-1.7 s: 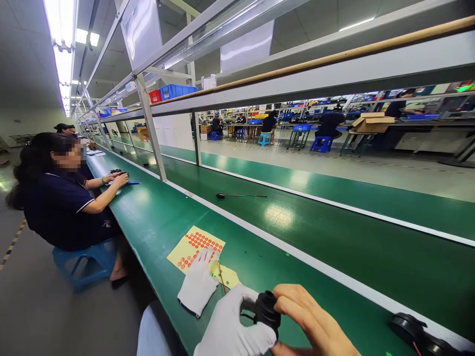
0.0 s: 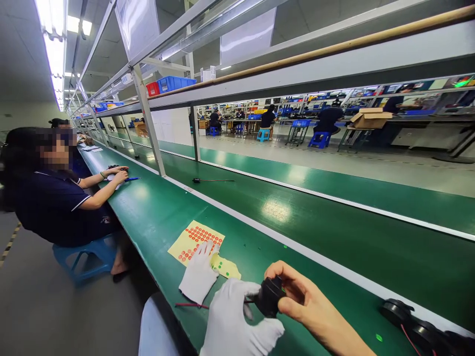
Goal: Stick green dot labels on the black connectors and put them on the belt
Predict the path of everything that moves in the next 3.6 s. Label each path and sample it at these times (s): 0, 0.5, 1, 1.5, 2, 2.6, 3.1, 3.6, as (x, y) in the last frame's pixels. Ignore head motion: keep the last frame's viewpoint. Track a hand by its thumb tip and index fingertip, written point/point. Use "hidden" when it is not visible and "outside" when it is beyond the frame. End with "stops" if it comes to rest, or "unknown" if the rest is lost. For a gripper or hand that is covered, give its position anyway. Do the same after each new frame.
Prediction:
black connector with red wire: (269, 297) (279, 309) (346, 211) (305, 223) (284, 216) stops
black connector with red wire: hidden hidden hidden outside outside (347, 333) (285, 317) (270, 309)
left hand: (267, 319)/(261, 298) (268, 329)/(269, 309) (242, 283)/(237, 263) (228, 272)/(231, 258) unknown
right hand: (278, 300)/(268, 288) (297, 341)/(257, 290) (326, 216)/(321, 210) (298, 213)/(306, 219) outside (359, 353)/(345, 318) (318, 327)/(311, 314) (284, 305)/(292, 325)

